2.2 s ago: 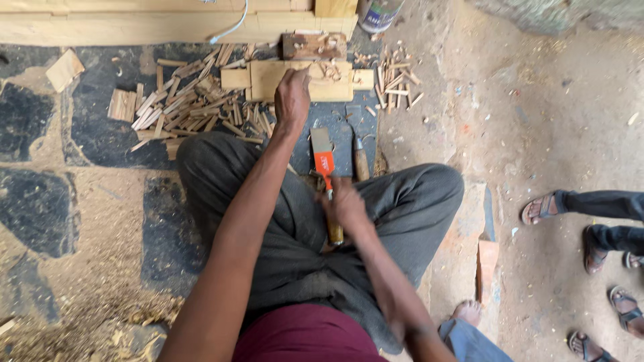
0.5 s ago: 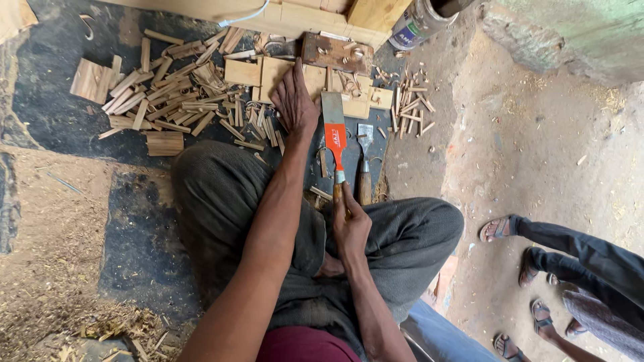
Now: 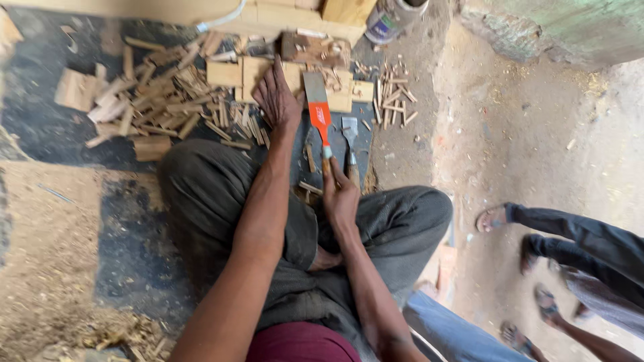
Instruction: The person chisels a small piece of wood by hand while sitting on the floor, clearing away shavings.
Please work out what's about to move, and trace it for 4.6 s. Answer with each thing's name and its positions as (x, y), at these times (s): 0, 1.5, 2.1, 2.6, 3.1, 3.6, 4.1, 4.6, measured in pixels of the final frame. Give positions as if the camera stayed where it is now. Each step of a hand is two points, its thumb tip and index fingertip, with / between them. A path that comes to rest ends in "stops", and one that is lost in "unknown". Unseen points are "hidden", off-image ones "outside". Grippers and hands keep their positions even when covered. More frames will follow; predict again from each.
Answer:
wide orange chisel with wooden handle: (324, 136) (334, 133) (332, 137) (359, 149) (350, 151) (351, 147) (339, 150) (335, 144)
small thin wooden stick: (311, 66) hidden (320, 65) (318, 73) (318, 70) (323, 74) stops
left hand: (310, 93)/(280, 54) (309, 92)/(281, 54) (309, 86)/(280, 49) (319, 80)/(321, 65) (316, 82)/(325, 73) (321, 90)/(323, 72) (318, 93)/(288, 59) (315, 97)/(285, 62)
right hand: (333, 171)/(341, 157) (341, 168)/(346, 153) (338, 167)/(343, 155) (349, 187)/(364, 169) (341, 185)/(357, 167) (343, 188)/(358, 168) (344, 185)/(351, 172) (337, 180)/(343, 165)

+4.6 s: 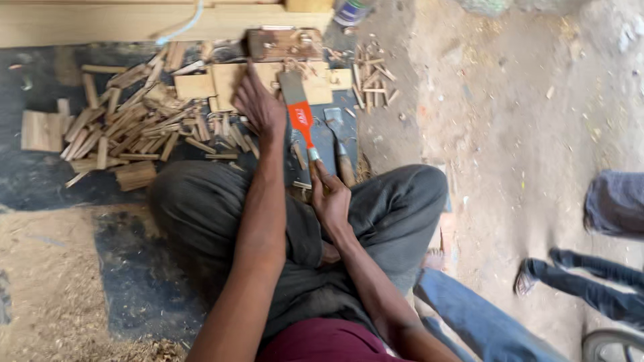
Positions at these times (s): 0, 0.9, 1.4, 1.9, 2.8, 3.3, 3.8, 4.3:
wide orange chisel with wooden handle: (308, 140) (302, 129) (314, 128) (327, 133) (313, 149) (309, 136) (306, 133) (337, 130)
left hand: (282, 92)/(242, 59) (278, 90)/(234, 55) (280, 88)/(244, 50) (285, 80)/(274, 63) (282, 87)/(247, 51) (279, 81)/(244, 49) (275, 84)/(245, 48) (290, 82)/(286, 64)
right hand: (316, 176)/(320, 160) (312, 169)/(314, 154) (319, 168)/(324, 152) (329, 171)/(335, 154) (323, 185)/(327, 168) (318, 172)/(322, 158) (312, 161)/(316, 145) (326, 177)/(344, 147)

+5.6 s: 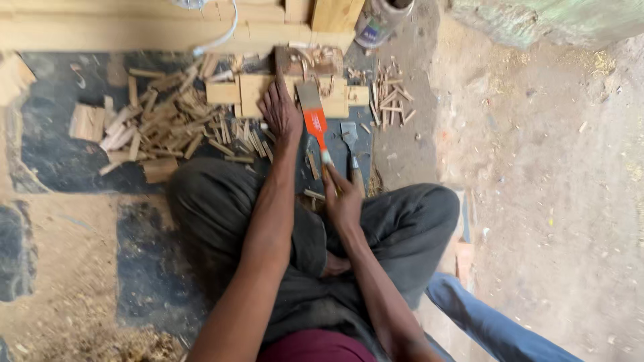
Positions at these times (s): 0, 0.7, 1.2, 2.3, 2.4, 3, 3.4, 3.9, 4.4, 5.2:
wide orange chisel with wooden handle: (321, 142) (321, 137) (352, 143) (319, 136) (321, 140) (320, 135) (355, 150) (338, 146) stops
small thin wooden stick: (305, 76) (304, 80) (303, 82) hidden hidden hidden (312, 85) (292, 73) (287, 80) (300, 86)
left hand: (297, 99)/(275, 66) (291, 100)/(280, 68) (312, 102)/(305, 83) (289, 100)/(279, 69) (289, 98)/(277, 65) (288, 97)/(278, 66) (308, 90)/(304, 70) (298, 81)/(294, 71) (279, 82)/(279, 72) (304, 98)/(285, 73)
right hand: (329, 178)/(331, 163) (329, 171)/(333, 157) (347, 187)/(360, 165) (324, 169)/(326, 158) (327, 173)/(331, 162) (326, 170)/(328, 158) (343, 192)/(360, 168) (328, 183)/(344, 161) (326, 181)/(343, 160) (333, 192)/(351, 165)

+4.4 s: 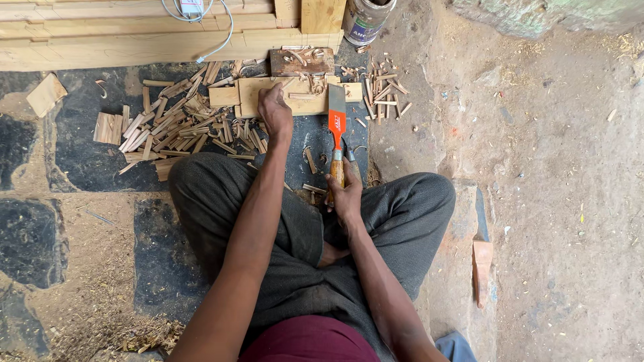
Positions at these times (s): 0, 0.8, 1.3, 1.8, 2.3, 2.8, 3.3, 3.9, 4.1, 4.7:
wide orange chisel with wooden handle: (337, 142) (341, 142) (325, 159) (324, 151) (325, 150) (318, 135) (336, 147) (317, 146) (317, 150) (331, 146)
small thin wooden stick: (288, 82) (301, 88) (306, 88) (307, 84) (306, 84) (300, 71) (329, 79) (366, 90) hidden hidden
left hand: (280, 84)/(280, 76) (305, 99)/(286, 76) (310, 102)/(265, 71) (305, 102)/(261, 69) (306, 102)/(259, 67) (304, 100)/(259, 64) (293, 63)/(297, 56) (377, 96)/(367, 95) (366, 89)/(358, 91) (184, 117)/(182, 113)
right hand: (328, 176)/(345, 157) (334, 187)/(352, 161) (330, 191)/(338, 177) (330, 185)/(337, 171) (329, 181)/(336, 168) (326, 165)/(333, 152) (341, 173)/(354, 158) (306, 180)/(321, 166) (306, 181)/(319, 168) (316, 177)/(321, 173)

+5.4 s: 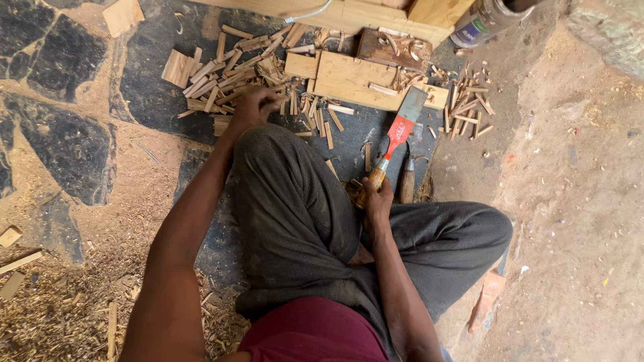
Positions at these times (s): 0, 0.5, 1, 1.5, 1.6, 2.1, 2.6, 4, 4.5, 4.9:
wide orange chisel with wooden handle: (389, 151) (389, 144) (382, 137) (380, 135) (380, 136) (381, 141) (392, 141) (384, 153) (384, 124) (417, 138)
small thin wooden stick: hidden (269, 31) (358, 71) (365, 67) (364, 62) (378, 64) (382, 72) (386, 73) (385, 69) (384, 65)
left hand: (278, 104)/(275, 103) (266, 43)/(278, 46) (358, 80)/(355, 46) (363, 49)/(362, 50) (367, 51)/(367, 48) (375, 78)/(382, 72) (378, 87)/(363, 44) (366, 82)/(356, 41) (363, 78)/(360, 33) (375, 80)/(389, 66)
right hand: (366, 178)/(369, 176) (365, 172)/(368, 167) (358, 164)/(361, 161) (355, 163)/(362, 158) (356, 163)/(363, 158) (358, 167)/(363, 164) (371, 181)/(394, 164) (384, 190)/(390, 177) (383, 161)/(389, 148) (406, 173)/(417, 159)

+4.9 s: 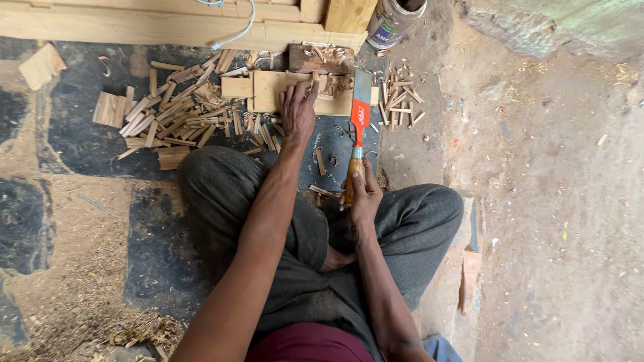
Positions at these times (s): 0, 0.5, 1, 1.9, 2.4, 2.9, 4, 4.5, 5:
wide orange chisel with wooden handle: (359, 138) (335, 136) (332, 157) (327, 133) (350, 146) (342, 137) (327, 142) (367, 141) (335, 135)
left hand: (310, 93)/(319, 79) (318, 98)/(296, 64) (315, 96)/(282, 65) (296, 94)/(280, 57) (309, 92)/(320, 78) (316, 101)/(294, 67) (296, 96)/(283, 59) (314, 91)/(321, 77) (314, 98)/(289, 62)
right hand: (356, 171)/(364, 157) (335, 172)/(345, 155) (335, 189)/(339, 177) (330, 173)/(334, 159) (338, 180)/(354, 161) (340, 177)/(349, 159) (331, 173)/(336, 158) (362, 173)/(369, 158) (334, 172)/(343, 156)

